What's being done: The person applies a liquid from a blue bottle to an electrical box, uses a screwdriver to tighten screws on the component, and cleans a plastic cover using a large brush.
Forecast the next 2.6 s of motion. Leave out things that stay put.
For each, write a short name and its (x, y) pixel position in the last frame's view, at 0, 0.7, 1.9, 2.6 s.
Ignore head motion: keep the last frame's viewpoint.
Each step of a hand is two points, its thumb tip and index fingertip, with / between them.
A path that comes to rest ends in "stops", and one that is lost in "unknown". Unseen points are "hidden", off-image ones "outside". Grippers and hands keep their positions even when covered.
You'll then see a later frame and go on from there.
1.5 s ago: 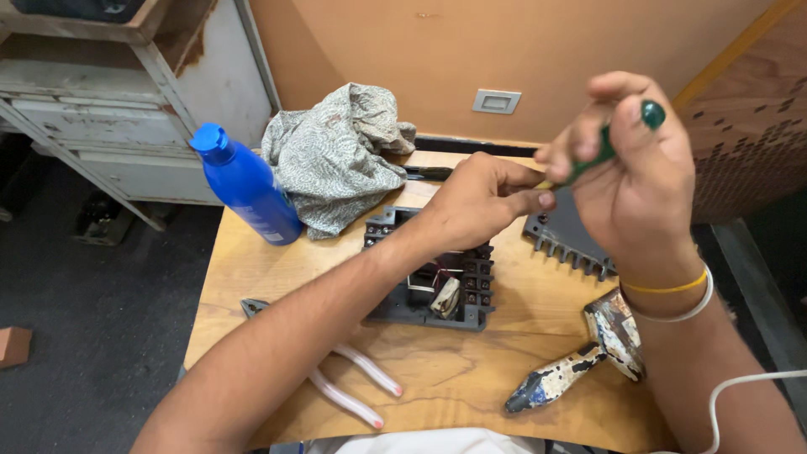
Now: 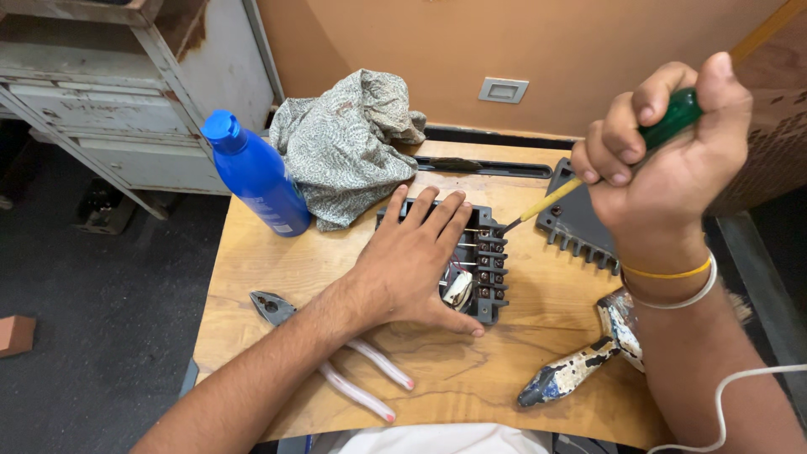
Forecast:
green-handled screwdriver with yellow shaft: (595, 169) (579, 173) (552, 173) (565, 157)
left hand: (477, 336)/(457, 202) (477, 334)/(457, 202) (474, 331)/(459, 202) (530, 206)/(540, 177)
right hand: (731, 72)/(655, 144) (677, 85)/(627, 133) (619, 39)/(604, 124) (571, 111)/(615, 85)

